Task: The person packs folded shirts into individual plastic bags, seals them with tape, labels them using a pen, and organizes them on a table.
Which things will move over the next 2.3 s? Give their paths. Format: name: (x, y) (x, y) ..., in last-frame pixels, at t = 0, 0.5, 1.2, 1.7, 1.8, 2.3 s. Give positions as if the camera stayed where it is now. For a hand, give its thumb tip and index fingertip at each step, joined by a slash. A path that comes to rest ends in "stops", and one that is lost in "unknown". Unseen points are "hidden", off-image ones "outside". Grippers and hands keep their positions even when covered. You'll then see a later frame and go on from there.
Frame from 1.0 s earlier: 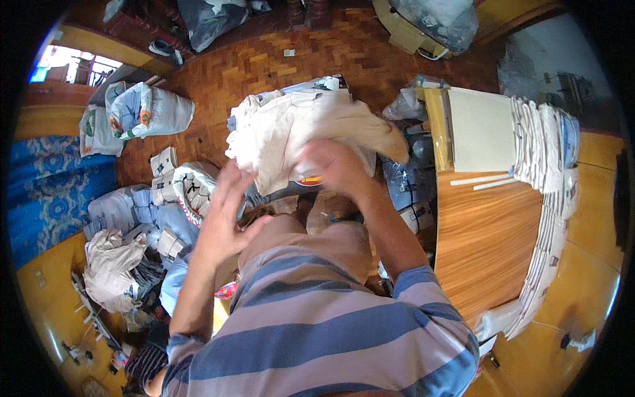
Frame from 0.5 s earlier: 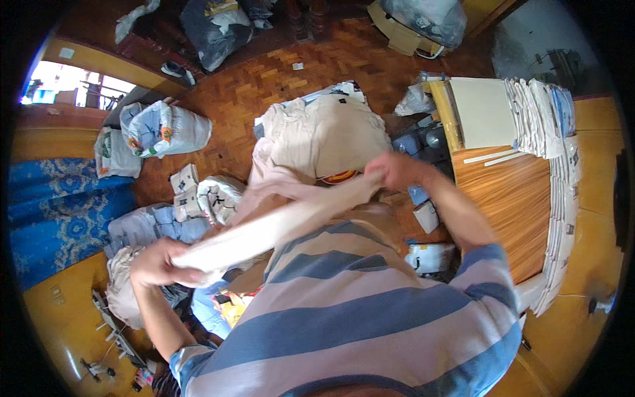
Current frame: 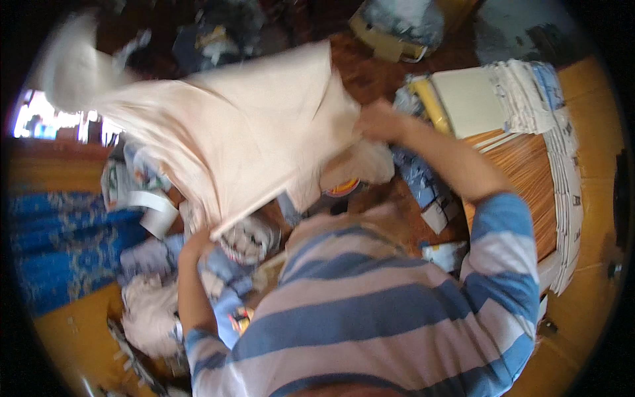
cream long-sleeved shirt: (253, 129) (469, 255) (605, 239) (538, 227) (523, 222) (508, 223)
left hand: (204, 235)/(195, 232) (253, 73)/(265, 48) unknown
right hand: (368, 118)/(361, 116) (527, 324)/(528, 311) unknown

